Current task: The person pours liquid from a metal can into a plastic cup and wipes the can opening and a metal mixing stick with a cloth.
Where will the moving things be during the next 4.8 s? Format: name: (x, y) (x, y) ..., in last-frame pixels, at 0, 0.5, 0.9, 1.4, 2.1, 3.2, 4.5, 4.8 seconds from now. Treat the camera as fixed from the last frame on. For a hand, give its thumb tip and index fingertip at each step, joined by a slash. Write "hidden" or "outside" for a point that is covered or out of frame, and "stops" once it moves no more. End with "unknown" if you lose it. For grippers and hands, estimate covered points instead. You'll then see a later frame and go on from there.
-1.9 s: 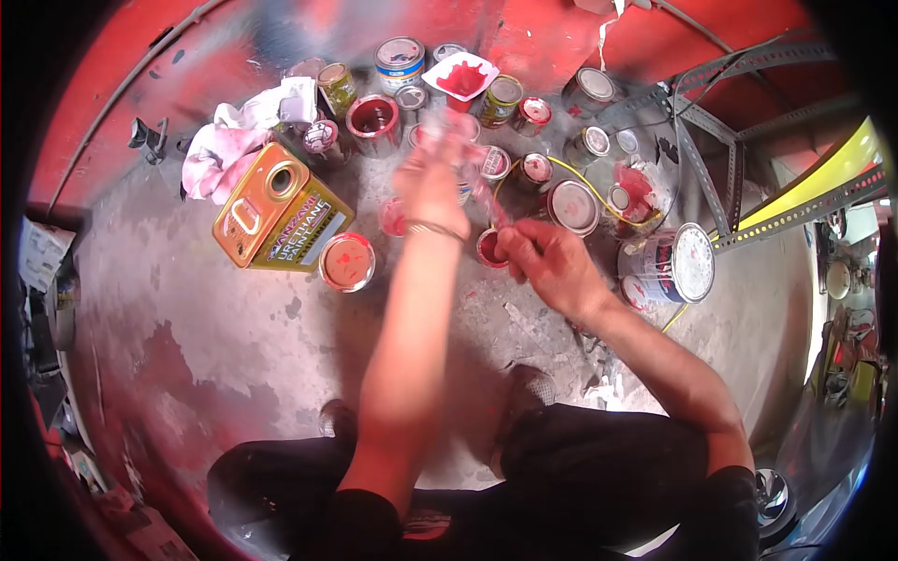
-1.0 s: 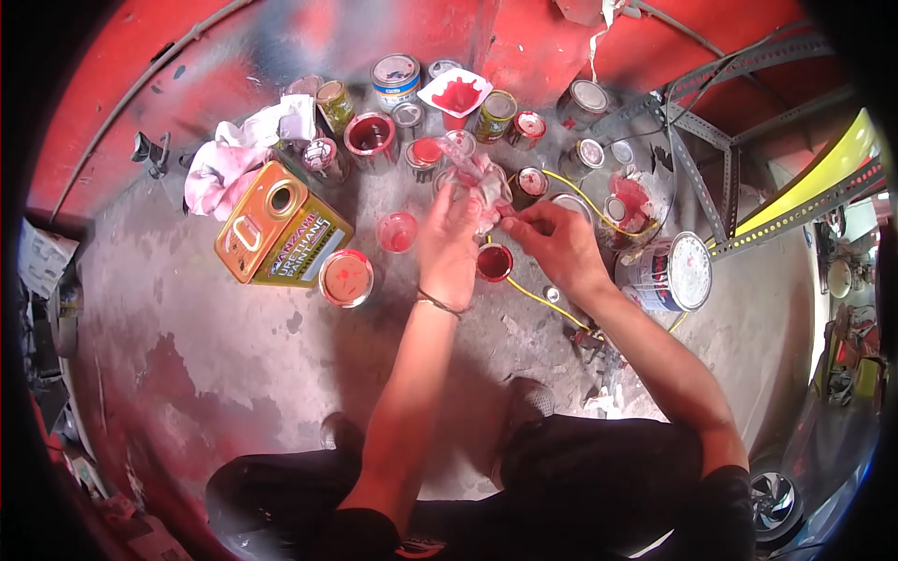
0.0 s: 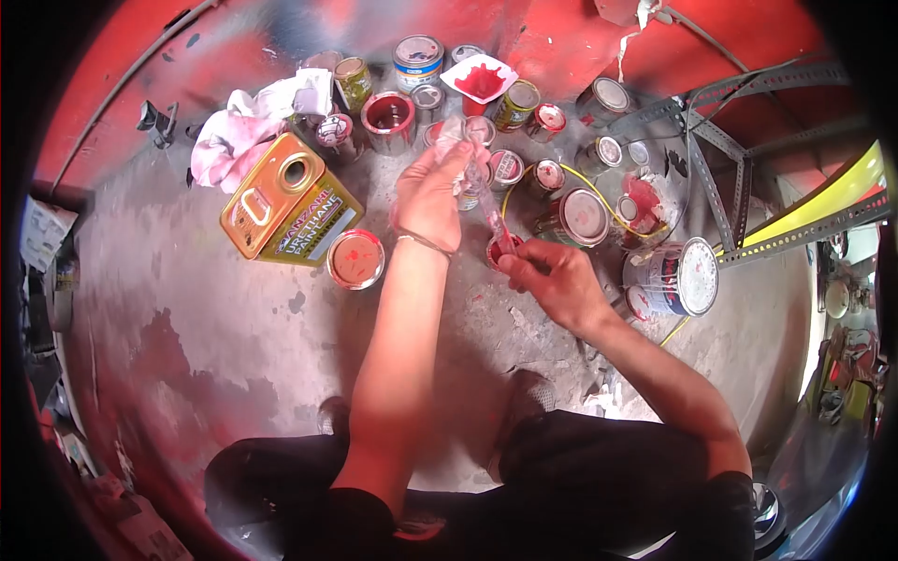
small pink-stained cloth: (457, 147) (514, 177) (489, 160) (526, 240) (492, 193) (504, 177) (478, 186) (504, 201)
flat metal mixing stick: (490, 208) (526, 199) (504, 223) (516, 243) (511, 217) (533, 201) (494, 218) (493, 186)
left hand: (475, 150)/(478, 138) (517, 178)/(520, 161) (498, 167)/(502, 156) (528, 254)/(530, 241) (495, 196)/(500, 190) (486, 179)/(498, 170) (490, 182)/(493, 175) (510, 194)/(510, 184)
right hand: (512, 254)/(512, 262) (523, 233)/(521, 247) (528, 248)/(527, 239) (601, 191)/(591, 189) (540, 243)/(540, 237) (558, 233)/(549, 232) (516, 240)/(514, 247) (524, 240)/(520, 250)

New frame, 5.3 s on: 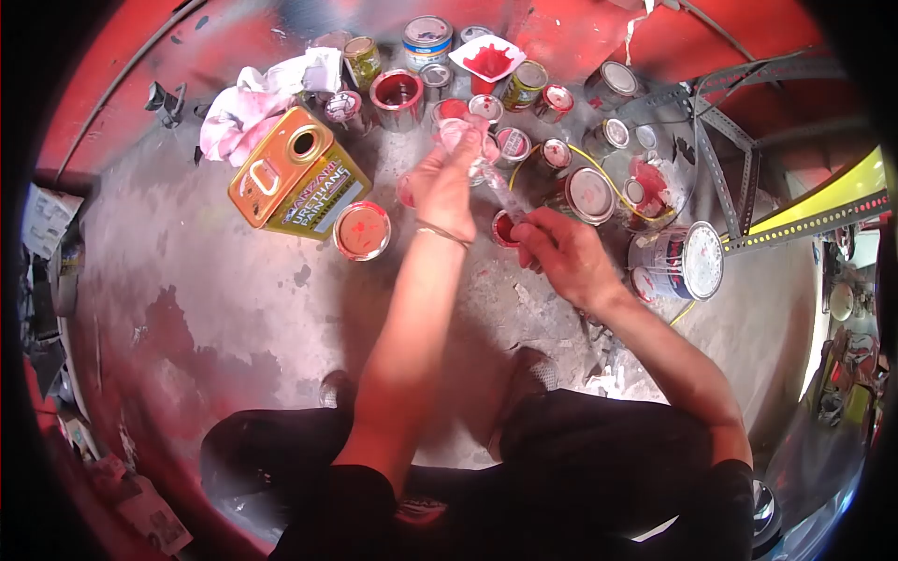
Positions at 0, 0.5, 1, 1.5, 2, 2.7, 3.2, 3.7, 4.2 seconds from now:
small pink-stained cloth: (466, 140) (518, 162) (482, 158) (462, 141) (444, 129) (503, 159) (454, 142) (507, 173) (485, 184)
flat metal mixing stick: (500, 189) (502, 152) (506, 192) (499, 184) (501, 184) (494, 153) (492, 194) (503, 166) (504, 163)
left hand: (494, 149)/(497, 142) (526, 165)/(532, 162) (498, 154)/(504, 148) (486, 139)/(495, 137) (450, 117)/(458, 116) (480, 155)/(504, 139) (468, 143)/(470, 127) (507, 172)/(513, 154) (502, 182)/(498, 174)
right hand: (526, 230)/(522, 239) (532, 204)/(528, 219) (524, 220)/(523, 234) (528, 220)/(525, 230) (532, 220)/(529, 230) (541, 190)/(535, 191) (518, 234)/(518, 238) (534, 207)/(534, 216) (531, 207)/(528, 222)

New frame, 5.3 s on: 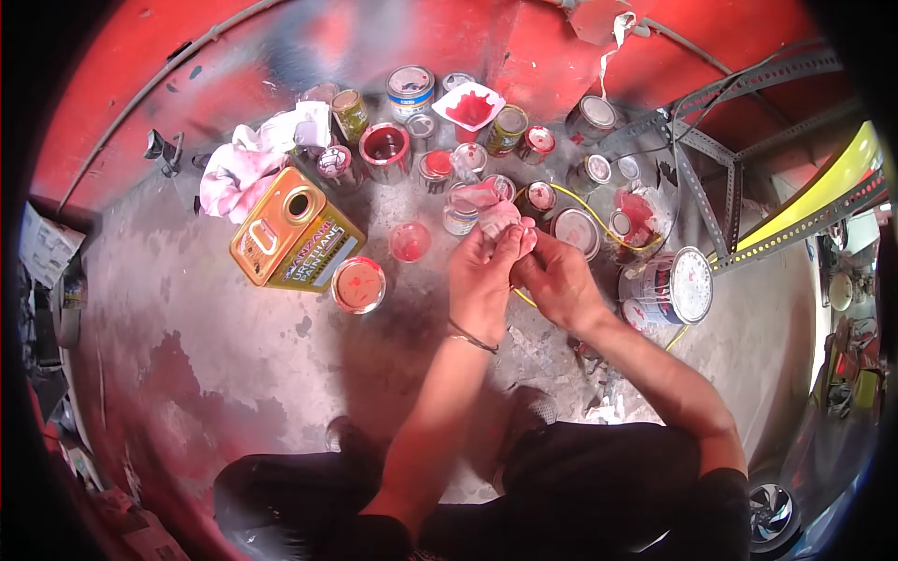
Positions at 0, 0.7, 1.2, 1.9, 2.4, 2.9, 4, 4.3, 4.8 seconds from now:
small pink-stained cloth: (494, 215) (445, 199) (477, 206) (447, 202) (450, 203) (461, 210) (449, 176) (474, 192) (461, 171)
flat metal mixing stick: hidden (530, 189) (511, 235) (482, 208) (500, 221) (483, 213) (478, 217) (471, 193) (499, 220)
left hand: (509, 223)/(514, 216) (450, 219)/(459, 212) (476, 222)/(483, 209) (449, 209)/(458, 193) (446, 213)/(449, 195) (472, 219)/(487, 203) (466, 178)/(473, 178) (483, 189)/(493, 190) (487, 179)/(497, 179)
right hand: (508, 254)/(507, 267) (547, 243)/(543, 257) (523, 270)/(516, 288) (515, 258)/(515, 274) (515, 250)/(509, 270) (505, 259)/(505, 278) (491, 249)/(495, 264) (501, 252)/(502, 267) (515, 253)/(511, 267)

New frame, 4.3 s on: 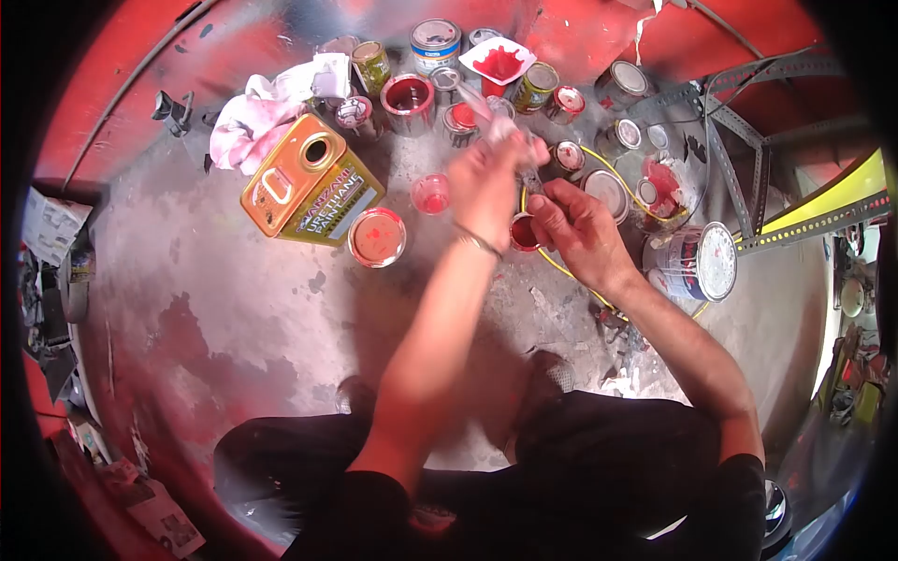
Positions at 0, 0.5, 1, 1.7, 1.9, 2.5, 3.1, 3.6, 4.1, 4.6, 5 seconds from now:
small pink-stained cloth: (508, 140) (495, 116) (551, 157) (469, 90) (486, 124) (453, 102) (500, 123) (465, 111) (424, 120) (506, 167) (452, 144)
flat metal mixing stick: (505, 140) (535, 169) (555, 166) (520, 143) (506, 109) (511, 157) (533, 175) (528, 203) (553, 145) (519, 153) (487, 184)
left hand: (518, 137)/(528, 140) (523, 126)/(533, 128) (551, 151)/(555, 148) (506, 92)/(518, 86) (517, 119)/(522, 109) (474, 97)/(493, 93) (521, 125)/(532, 125) (473, 110)/(497, 105) (410, 118)/(441, 100) (539, 173)/(546, 166) (473, 144)/(486, 138)
right hand: (535, 203)/(535, 220) (552, 205)/(545, 221) (568, 208)/(561, 228) (537, 194)/(544, 215) (538, 184)/(543, 207) (538, 212)/(539, 222) (551, 222)/(558, 246) (566, 222)/(543, 261) (584, 214)/(569, 242) (547, 219)/(542, 227) (522, 226)/(523, 237)

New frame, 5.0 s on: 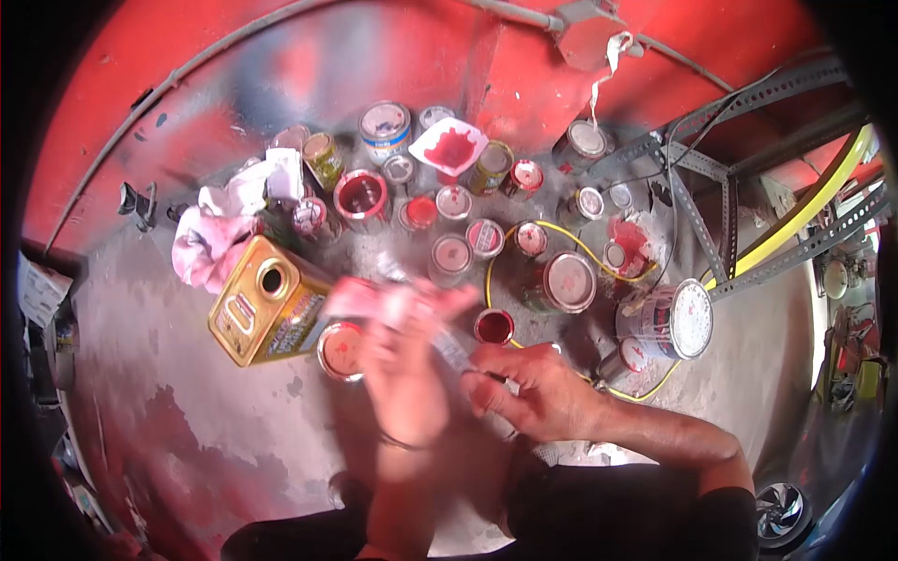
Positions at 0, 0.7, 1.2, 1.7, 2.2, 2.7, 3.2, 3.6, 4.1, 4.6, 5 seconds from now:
small pink-stained cloth: (396, 303) (416, 307) (449, 265) (385, 268) (407, 262) (490, 278) (491, 267) (559, 303) (544, 298) (461, 249) (440, 265)
flat metal mixing stick: (438, 334) (467, 340) (512, 338) (488, 284) (441, 295) (496, 286) (560, 275) (565, 263) (542, 272) (489, 300) (500, 260)
left hand: (417, 303)/(431, 287) (447, 301)/(455, 287) (486, 257)/(500, 258) (406, 263)/(422, 256) (412, 254)/(426, 249) (500, 277)/(505, 272) (525, 283)/(517, 254) (551, 291)/(567, 280) (543, 301)/(546, 281) (458, 236)/(474, 239) (418, 249)/(448, 246)
right hand: (476, 377)/(479, 382) (495, 390)/(494, 391) (536, 401)/(524, 391) (544, 326)/(542, 338) (459, 334)/(464, 343) (512, 337)/(502, 335) (577, 345)/(571, 349) (573, 329)/(563, 336) (556, 325)/(550, 333) (509, 344)/(512, 354) (530, 330)/(519, 344)

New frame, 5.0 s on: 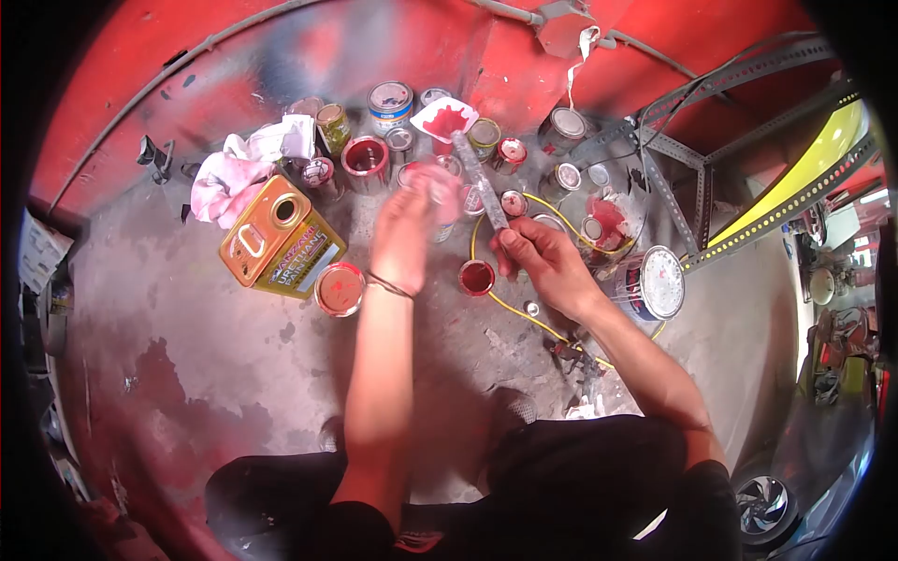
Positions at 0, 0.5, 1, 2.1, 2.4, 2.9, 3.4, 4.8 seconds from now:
small pink-stained cloth: (432, 188) (443, 204) (473, 248) (474, 214) (483, 214) (422, 195) (448, 225) (442, 115)
flat metal mixing stick: (480, 182) (445, 210) (467, 238) (538, 175) (466, 197) (463, 229) (491, 195) (566, 224)
left hand: (416, 173)/(440, 173) (422, 191)/(449, 184) (468, 228)/(480, 233) (447, 201)/(468, 189) (478, 207)/(488, 201) (427, 190)/(441, 195) (438, 222)/(448, 211) (443, 109)/(443, 95)
right hand: (503, 238)/(495, 256) (494, 208)/(469, 220) (519, 253)/(524, 247) (575, 213)/(563, 239) (495, 239)/(489, 266) (493, 254)/(494, 280) (527, 223)/(519, 248) (576, 258)/(571, 266)

